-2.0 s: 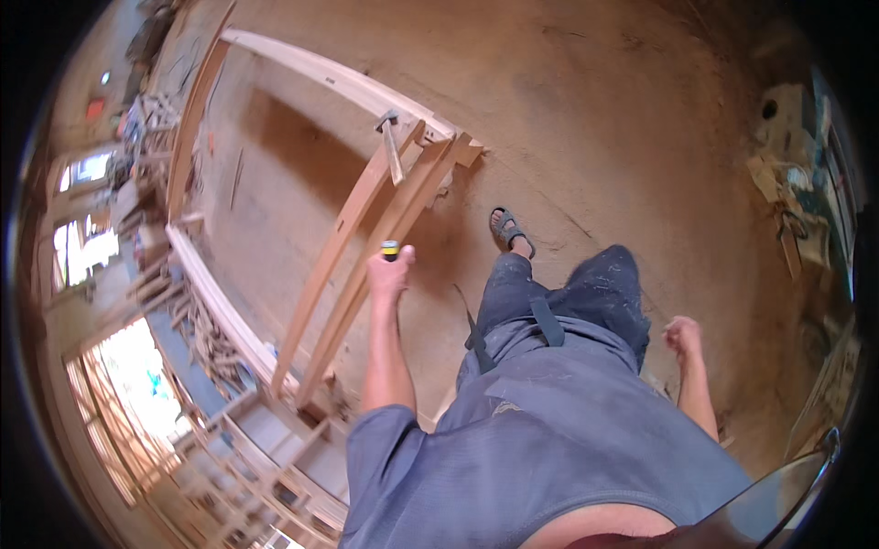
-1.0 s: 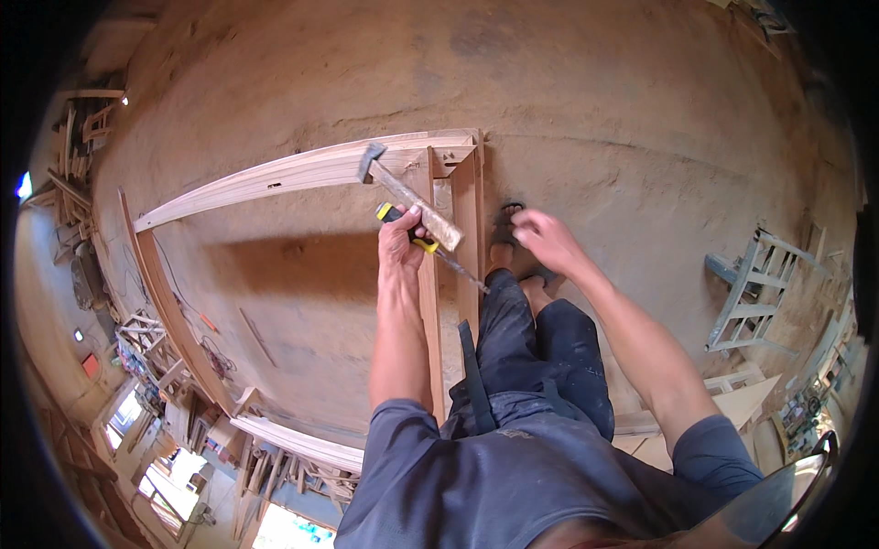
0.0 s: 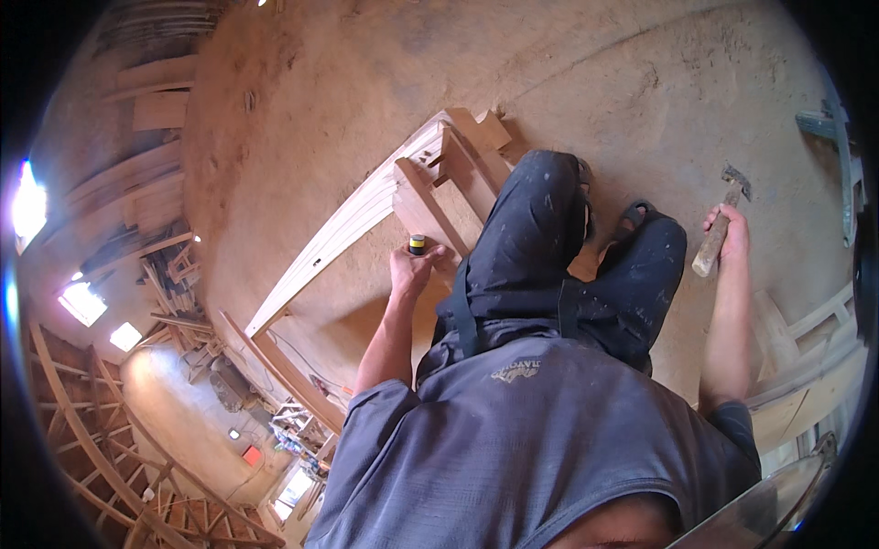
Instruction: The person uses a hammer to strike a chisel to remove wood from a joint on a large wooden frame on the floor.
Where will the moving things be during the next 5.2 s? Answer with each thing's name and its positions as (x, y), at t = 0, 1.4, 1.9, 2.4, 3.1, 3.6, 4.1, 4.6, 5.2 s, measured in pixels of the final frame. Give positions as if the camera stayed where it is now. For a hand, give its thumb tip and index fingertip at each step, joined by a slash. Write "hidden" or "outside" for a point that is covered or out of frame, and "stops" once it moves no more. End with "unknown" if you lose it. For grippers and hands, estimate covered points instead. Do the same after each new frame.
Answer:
chisel with yellow and black handle: (418, 246) (320, 210) (361, 231) (392, 247) (324, 233) (322, 228) (330, 231) (359, 203) (331, 232)
hatchet-style hammer with wooden handle: (722, 217) (458, 242) (414, 212) (396, 287) (410, 282) (395, 268) (297, 230) (288, 272) (330, 270)
left hand: (443, 249)/(433, 252) (281, 198)/(298, 203) (370, 99)/(379, 95) (325, 172)/(334, 170) (303, 212)/(308, 225) (296, 205)/(304, 219) (326, 204)/(329, 214) (391, 191)/(378, 191) (321, 219)/(324, 228)
right hand: (721, 203)/(718, 208) (551, 238)/(565, 238) (456, 232)/(475, 221) (463, 286)/(468, 273) (517, 276)/(532, 276) (500, 267)/(517, 258) (370, 245)/(378, 222) (389, 252)/(374, 247) (453, 258)/(455, 235)

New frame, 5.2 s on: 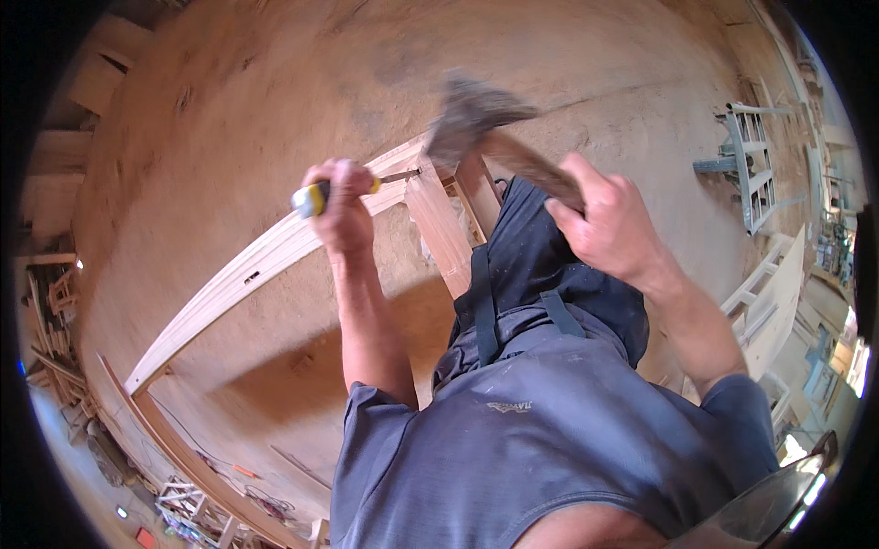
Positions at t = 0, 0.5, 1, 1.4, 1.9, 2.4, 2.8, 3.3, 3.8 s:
chisel with yellow and black handle: (354, 188) (318, 184) (347, 175) (357, 167) (376, 147) (314, 202) (348, 180) (457, 179) (434, 169)
hatchet-style hammer with wooden handle: (515, 154) (592, 235) (572, 217) (568, 215) (430, 114) (579, 96) (549, 154) (651, 176) (655, 198)
left hand: (347, 168)/(345, 182) (273, 176)/(266, 167) (331, 146)/(328, 163) (348, 135)/(343, 154) (417, 124)/(407, 135) (320, 170)/(316, 195) (371, 146)/(365, 167) (487, 152)/(467, 170) (452, 141)/(439, 162)
right hand: (556, 204)/(565, 180) (584, 273)/(589, 266) (568, 256)/(574, 251) (565, 255)/(570, 248) (519, 145)/(526, 122) (560, 165)/(569, 153) (543, 216)/(555, 205) (579, 196)/(588, 195) (567, 207)/(574, 195)

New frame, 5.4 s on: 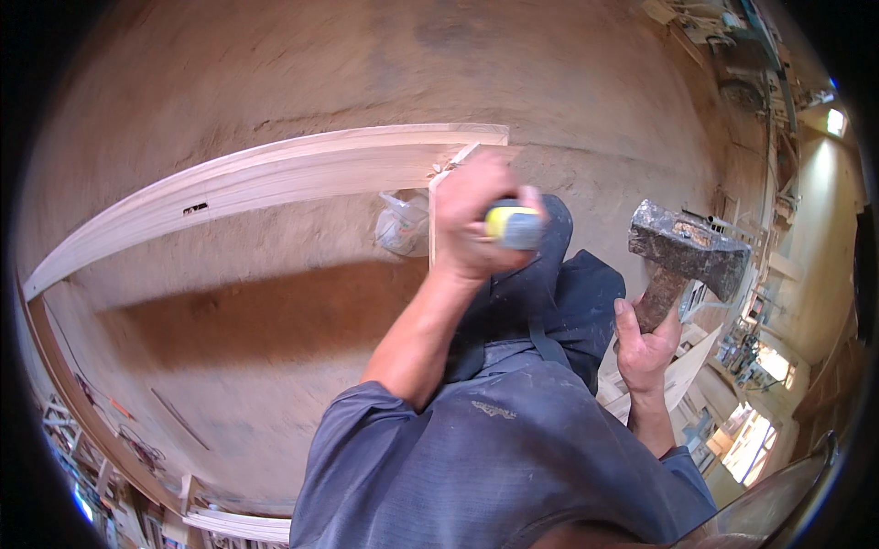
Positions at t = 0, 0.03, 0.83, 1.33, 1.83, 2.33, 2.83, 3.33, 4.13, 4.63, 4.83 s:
chisel with yellow and black handle: (505, 222) (473, 224) (427, 182) (436, 161) (496, 152) (447, 136) (454, 151) (441, 170) (511, 153) (514, 160) (527, 154)
hatchet-style hammer with wooden handle: (666, 285) (666, 289) (617, 296) (614, 275) (589, 158) (631, 250) (599, 259) (609, 240) (735, 242) (814, 393) (656, 210)
left hand: (528, 193)/(514, 203) (504, 188)/(489, 201) (420, 165)/(411, 179) (461, 131)/(452, 146) (529, 150)/(515, 157) (455, 135)/(432, 62) (462, 115)/(448, 130) (445, 138)/(428, 156) (541, 153)/(526, 161) (556, 164)/(535, 166) (558, 152)/(536, 150)
right hand: (621, 300)/(635, 301) (623, 304)/(636, 304) (593, 326)/(607, 327) (595, 310)/(607, 304) (626, 232)/(648, 215) (605, 288)/(611, 285) (583, 304)/(587, 295) (595, 285)/(601, 267) (674, 272)/(694, 268) (792, 335)/(786, 320) (664, 277)/(670, 261)

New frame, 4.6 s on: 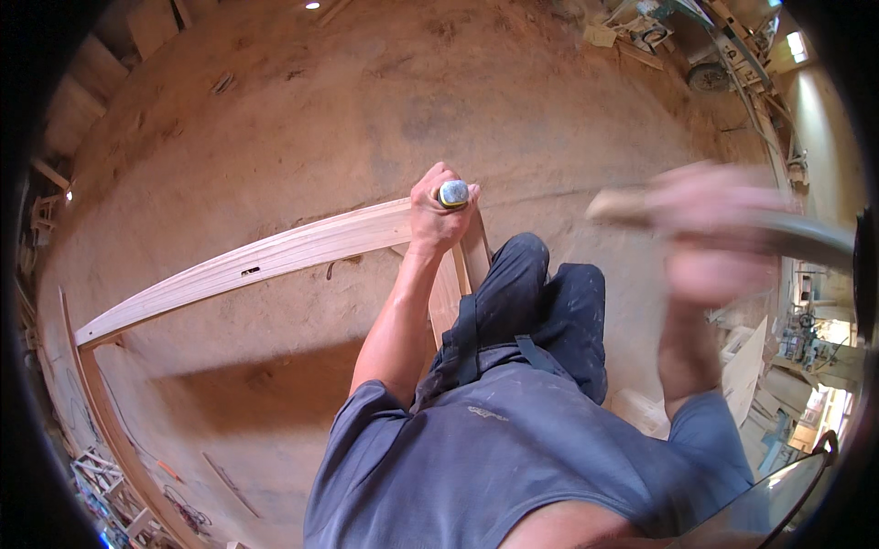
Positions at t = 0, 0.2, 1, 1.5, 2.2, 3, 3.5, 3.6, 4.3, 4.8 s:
chisel with yellow and black handle: (452, 195) (460, 188) (373, 202) (394, 205) (408, 196) (414, 197) (392, 204) (381, 197) (402, 198) (458, 190)
hatchet-style hammer with wooden handle: (762, 231) (526, 180) (575, 288) (557, 283) (613, 192) (507, 172) (561, 252) (567, 273) (557, 278) (652, 201)
left hand: (484, 189)/(467, 194) (482, 180)/(465, 184) (395, 194)/(383, 182) (376, 188)/(371, 190) (435, 179)/(425, 185) (458, 191)/(442, 199) (405, 189)/(400, 200) (412, 182)/(404, 191) (423, 182)/(414, 190) (491, 187)/(475, 194)
right hand: (673, 192)/(659, 185) (560, 226)/(561, 212) (564, 322)/(574, 321) (553, 320)/(556, 313) (563, 239)/(572, 240) (535, 232)/(545, 213) (562, 294)/(570, 279) (567, 311)/(574, 296) (557, 313)/(566, 303) (569, 241)/(580, 234)

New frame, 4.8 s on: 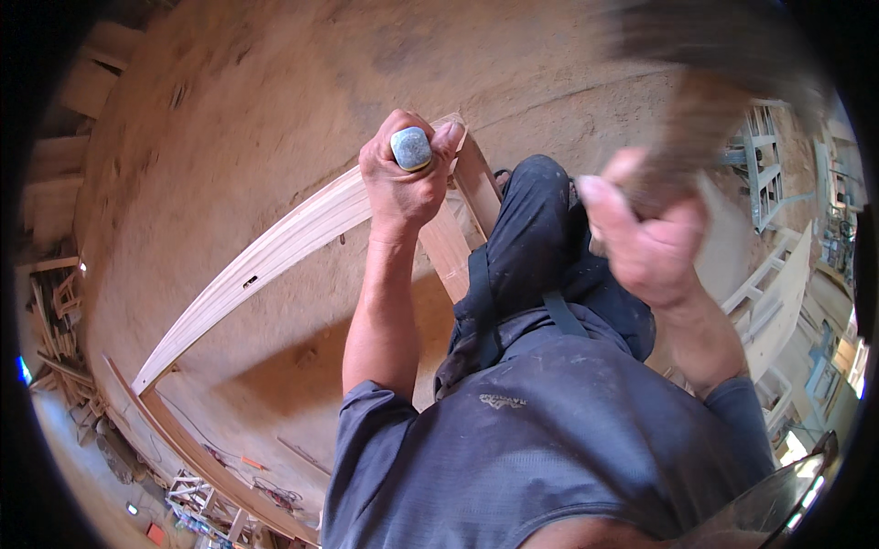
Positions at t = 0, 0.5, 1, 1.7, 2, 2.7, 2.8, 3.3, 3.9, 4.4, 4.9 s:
chisel with yellow and black handle: (411, 148) (378, 170) (345, 194) (296, 189) (333, 216) (462, 188) (459, 188) (431, 157) (434, 155) (365, 234) (445, 217)
hatchet-style hammer with wooden handle: (694, 124) (458, 165) (542, 163) (589, 213) (581, 211) (593, 193) (591, 188) (624, 189) (740, 231) (631, 203) (630, 204)
left hand: (456, 131)/(436, 146) (452, 167)/(436, 145) (389, 168)/(378, 186) (252, 194)/(254, 194) (344, 182)/(343, 203) (499, 160)/(487, 181) (493, 161)/(481, 181) (461, 138)/(442, 147) (462, 134)/(444, 138) (379, 191)/(383, 212) (459, 174)/(457, 198)
right hand: (577, 193)/(592, 181) (544, 203)/(551, 184) (571, 222)/(583, 200) (588, 257)/(593, 247) (586, 258)/(592, 243) (590, 247)/(595, 230) (587, 240)/(595, 227) (586, 227)/(595, 221) (595, 203)/(612, 180) (607, 252)/(620, 241) (610, 257)/(621, 252)

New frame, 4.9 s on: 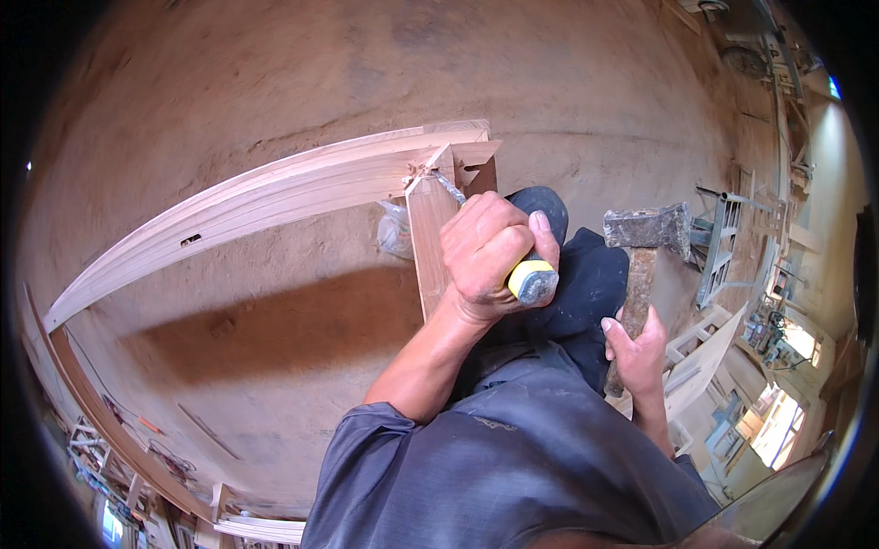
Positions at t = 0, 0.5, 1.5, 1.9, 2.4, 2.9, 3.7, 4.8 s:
chisel with yellow and black handle: (504, 253) (505, 238) (497, 163) (369, 277) (371, 179) (511, 155) (526, 171) (382, 170)
hatchet-style hammer with wooden handle: (640, 279) (701, 336) (621, 216) (622, 262) (606, 268) (661, 238) (637, 196) (586, 268)
left hand: (535, 212)/(528, 239) (540, 194)/(527, 223) (521, 140)/(511, 159) (421, 226)/(399, 229) (339, 153)/(338, 143) (536, 139)/(514, 153) (553, 153)/(533, 157) (365, 144)/(368, 150)
right hand: (608, 319)/(618, 316) (625, 327)/(631, 326) (622, 272)/(642, 259) (598, 308)/(611, 303) (586, 317)/(596, 308) (624, 294)/(634, 286) (625, 263)/(641, 241) (573, 313)/(583, 306)

